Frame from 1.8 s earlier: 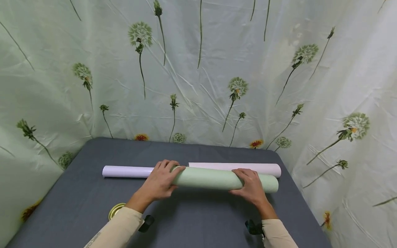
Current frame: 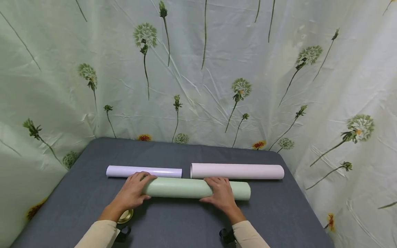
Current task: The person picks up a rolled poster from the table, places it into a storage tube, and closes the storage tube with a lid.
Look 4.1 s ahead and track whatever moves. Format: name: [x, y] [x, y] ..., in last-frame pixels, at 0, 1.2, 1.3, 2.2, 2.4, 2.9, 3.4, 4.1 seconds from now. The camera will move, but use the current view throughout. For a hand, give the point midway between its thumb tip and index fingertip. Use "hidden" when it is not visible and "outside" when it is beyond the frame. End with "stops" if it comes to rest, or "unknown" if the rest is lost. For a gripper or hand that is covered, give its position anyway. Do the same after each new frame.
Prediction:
light green tube: [192, 188] [182, 190] stops
left hand: [151, 189] [142, 191] [143, 191] [143, 192] [143, 192] [142, 179] [128, 172] [126, 174]
right hand: [200, 192] [191, 193] [191, 193] [192, 193] [192, 192] [197, 187] [224, 178] [247, 171]

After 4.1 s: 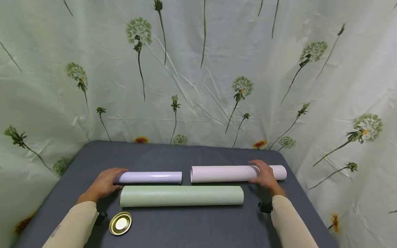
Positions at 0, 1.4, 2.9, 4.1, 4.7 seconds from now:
rolled lavender poster: [144, 177] [144, 175] [144, 170] [145, 165] [146, 162]
pink storage tube: [238, 174] [238, 173] [240, 172] [243, 165] [242, 164]
left hand: [122, 180] [121, 179] [119, 172] [119, 167] [119, 165]

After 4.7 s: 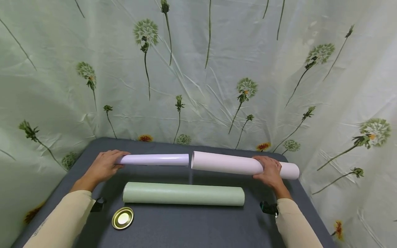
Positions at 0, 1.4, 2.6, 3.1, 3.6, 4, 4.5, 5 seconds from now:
rolled lavender poster: [149, 160] [158, 160] [163, 165] [167, 166] [174, 166] [177, 166] stops
left hand: [123, 162] [133, 159] [136, 166] [141, 167] [149, 168] [150, 168] [155, 167] [155, 166]

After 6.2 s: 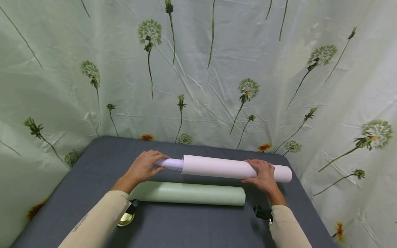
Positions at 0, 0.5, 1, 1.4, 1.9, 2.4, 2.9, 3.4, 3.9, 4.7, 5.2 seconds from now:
left hand: [164, 166] [167, 167] [172, 169] [174, 169] [174, 170] [164, 161] [154, 160] [154, 162] [157, 163] [165, 164] [169, 165]

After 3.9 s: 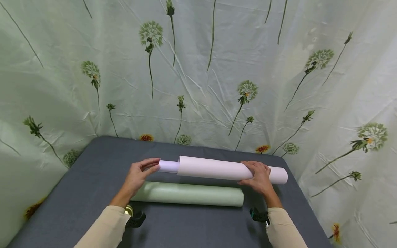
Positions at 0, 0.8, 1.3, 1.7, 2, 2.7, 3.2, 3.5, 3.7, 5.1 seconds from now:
gold metal lid: [128, 211] [128, 211] [128, 211] [128, 211] [128, 211] [128, 211] [128, 211] [128, 211] [128, 211] [124, 218]
left hand: [157, 164] [164, 164] [169, 165] [172, 165] [173, 166] [165, 164] [123, 182] [120, 205] [122, 218] [125, 219]

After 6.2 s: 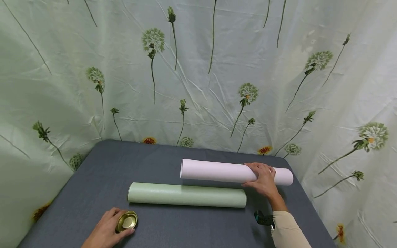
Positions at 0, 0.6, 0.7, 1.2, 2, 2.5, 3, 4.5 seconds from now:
gold metal lid: [127, 222] [134, 221] [134, 219] [143, 209] [148, 190] [155, 181] [164, 177] [175, 175]
left hand: [129, 224] [137, 225] [137, 223] [145, 211] [150, 190] [155, 179] [164, 177] [173, 175]

